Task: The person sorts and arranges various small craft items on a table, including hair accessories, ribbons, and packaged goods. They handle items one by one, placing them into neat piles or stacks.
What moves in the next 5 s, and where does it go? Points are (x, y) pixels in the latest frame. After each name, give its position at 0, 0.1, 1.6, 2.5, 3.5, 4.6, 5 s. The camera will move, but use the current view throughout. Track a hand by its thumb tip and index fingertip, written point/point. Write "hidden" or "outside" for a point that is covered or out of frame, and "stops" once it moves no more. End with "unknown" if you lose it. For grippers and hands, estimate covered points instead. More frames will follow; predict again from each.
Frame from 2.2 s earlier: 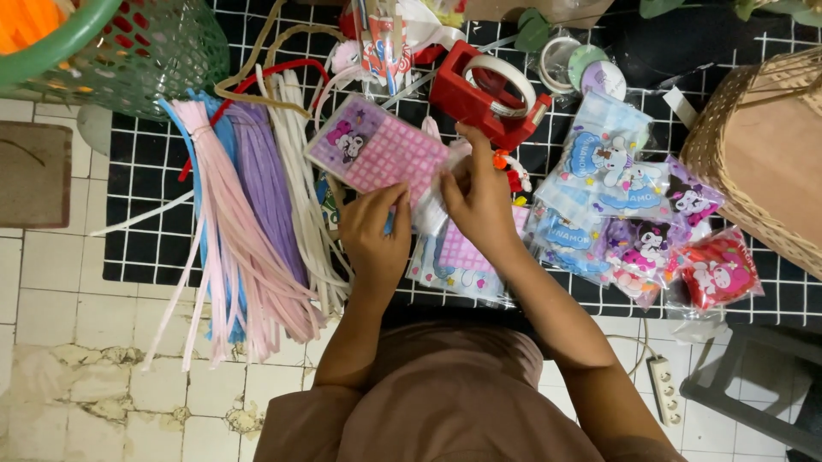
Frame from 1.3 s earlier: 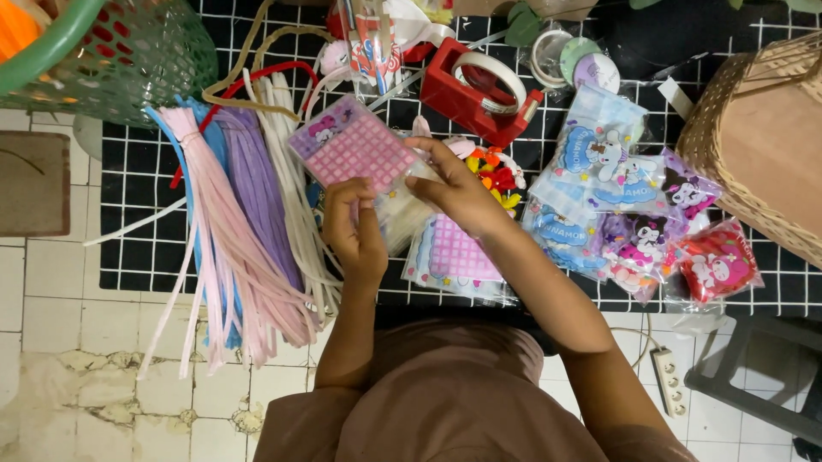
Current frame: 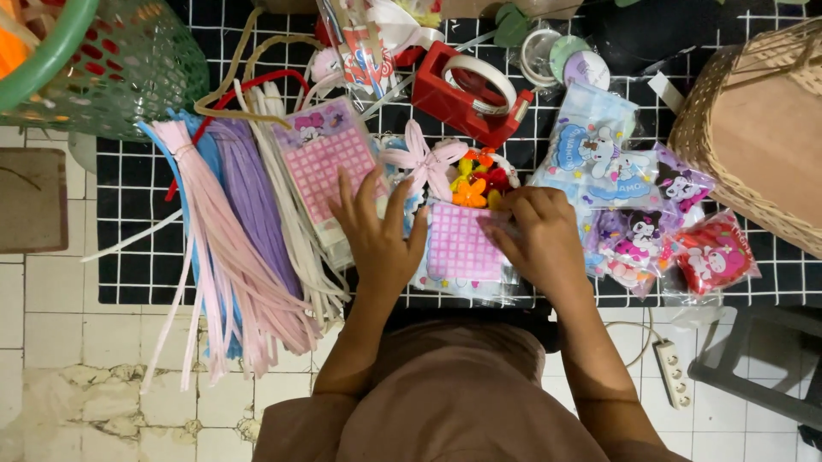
pink pipe-cleaner flower: (425, 162) (425, 162) (425, 162) (419, 166) (450, 195) (433, 189) (439, 188)
left hand: (426, 206)/(410, 182) (448, 220)/(435, 189) (441, 235)/(440, 217) (416, 196)/(406, 178) (405, 219)/(429, 195) (440, 210)/(440, 208) (449, 209)/(445, 208)
right hand: (488, 230)/(498, 205) (503, 238)/(512, 210) (445, 325)/(454, 264) (486, 228)/(487, 206) (473, 200)/(472, 194) (454, 208)/(452, 207) (457, 206)/(457, 204)

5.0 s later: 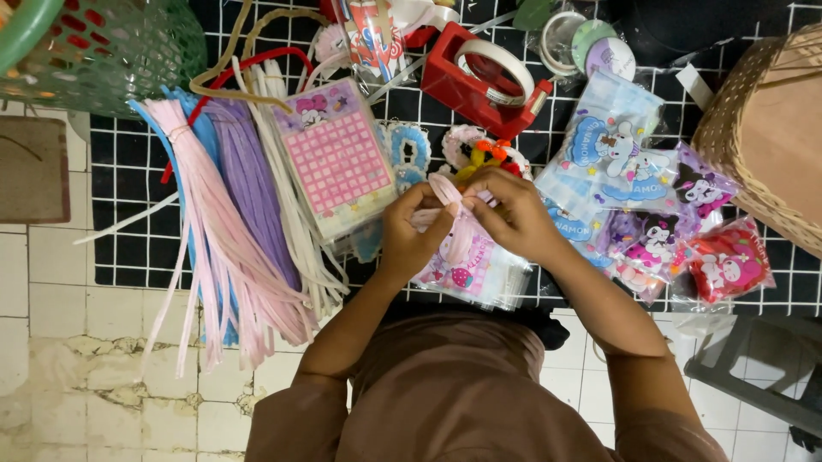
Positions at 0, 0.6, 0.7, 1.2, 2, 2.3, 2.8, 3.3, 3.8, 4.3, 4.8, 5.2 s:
pink pipe-cleaner flower: (453, 208) (450, 209) (450, 209) (450, 210) (448, 212) (449, 213) (450, 211) (456, 210) (454, 186) (469, 203) (476, 211) (482, 218)
left hand: (456, 204)/(452, 202) (457, 211)/(453, 190) (456, 213)/(451, 193) (454, 212)/(449, 192) (449, 218)/(451, 202) (450, 211)/(456, 198) (451, 206)/(454, 205) (425, 190)/(424, 188) (404, 186)/(396, 183) (448, 211)/(448, 200) (456, 216)/(458, 210) (460, 220)/(464, 222)
right hand: (466, 201)/(466, 199) (462, 217)/(460, 217) (460, 218)/(459, 218) (462, 214)/(462, 214) (460, 216)/(461, 218) (460, 215)/(461, 215) (461, 215)/(462, 217) (487, 189)/(470, 172) (498, 194)/(481, 145) (483, 197)/(476, 180) (489, 196)/(470, 201) (490, 194)/(469, 205)

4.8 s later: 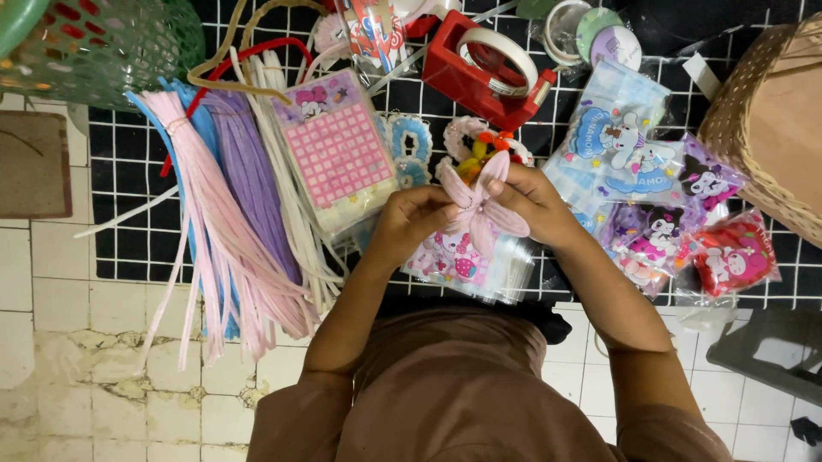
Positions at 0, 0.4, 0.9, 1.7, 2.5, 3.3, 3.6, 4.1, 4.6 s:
pink pipe-cleaner flower: (478, 203) (484, 210) (484, 210) (468, 216) (459, 205) (462, 197) stops
left hand: (458, 208)/(460, 202) (462, 211)/(466, 214) (462, 212)/(466, 216) (458, 221)/(469, 194) (458, 210)/(451, 197) (450, 201)/(450, 192) (450, 199)/(452, 188) (443, 195)/(452, 179) (442, 197)/(450, 183)
right hand: (491, 187)/(472, 192) (492, 185)/(471, 196) (491, 184)/(474, 198) (486, 197)/(469, 205) (497, 186)/(496, 194) (481, 194)/(481, 185) (476, 194)/(474, 186) (470, 197)/(472, 191) (471, 188)/(472, 186)

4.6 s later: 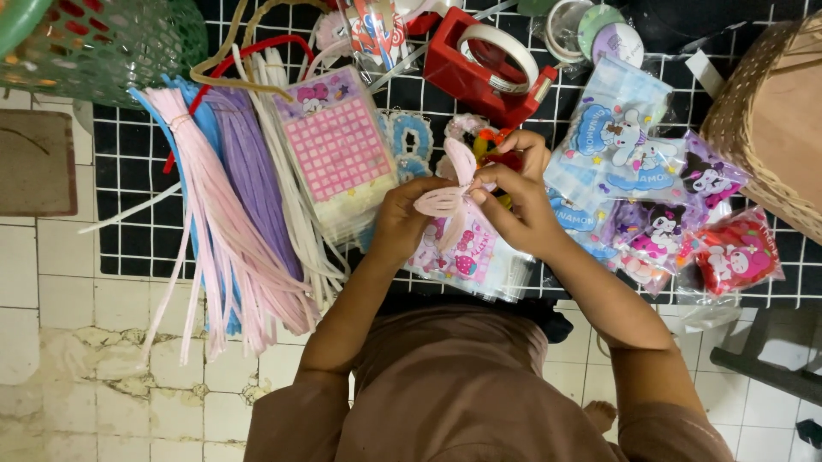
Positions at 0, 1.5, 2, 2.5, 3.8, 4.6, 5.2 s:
left hand: (443, 196)/(452, 183) (442, 194)/(443, 183) (444, 193)/(447, 188) (438, 204)/(434, 187) (457, 212)/(449, 193) (429, 185)/(431, 176) (428, 183)/(432, 179)
right hand: (472, 187)/(473, 186) (472, 203)/(474, 196) (467, 206)/(471, 204) (493, 193)/(510, 133) (482, 180)/(480, 160) (477, 184)/(473, 170) (485, 180)/(472, 171)

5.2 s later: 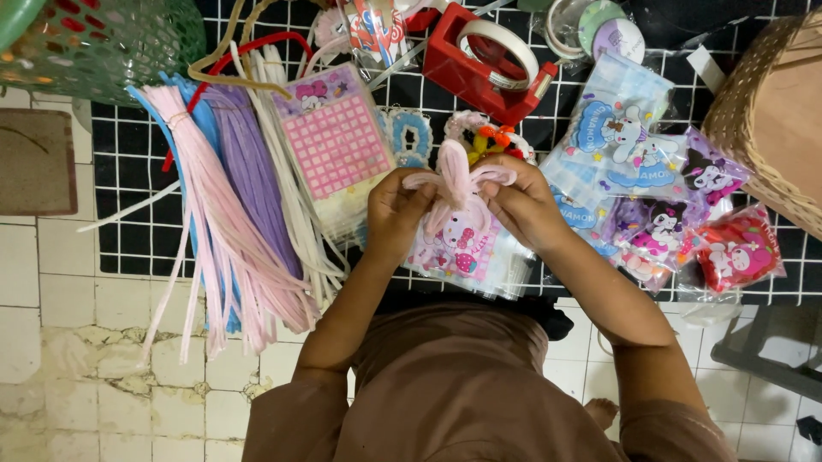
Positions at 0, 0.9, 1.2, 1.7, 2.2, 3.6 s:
pink pipe-cleaner flower: (456, 187) (458, 189) (453, 183) (456, 187) (446, 199) (445, 229)
left hand: (426, 182)/(429, 178) (472, 199)/(459, 186) (460, 188)/(452, 185) (455, 187)/(449, 197) (430, 191)/(428, 192) (446, 200)/(448, 195)
right hand: (483, 179)/(470, 170) (462, 192)/(463, 173) (468, 197)/(463, 174) (468, 200)/(459, 180) (461, 202)/(456, 194) (467, 213)/(465, 211)

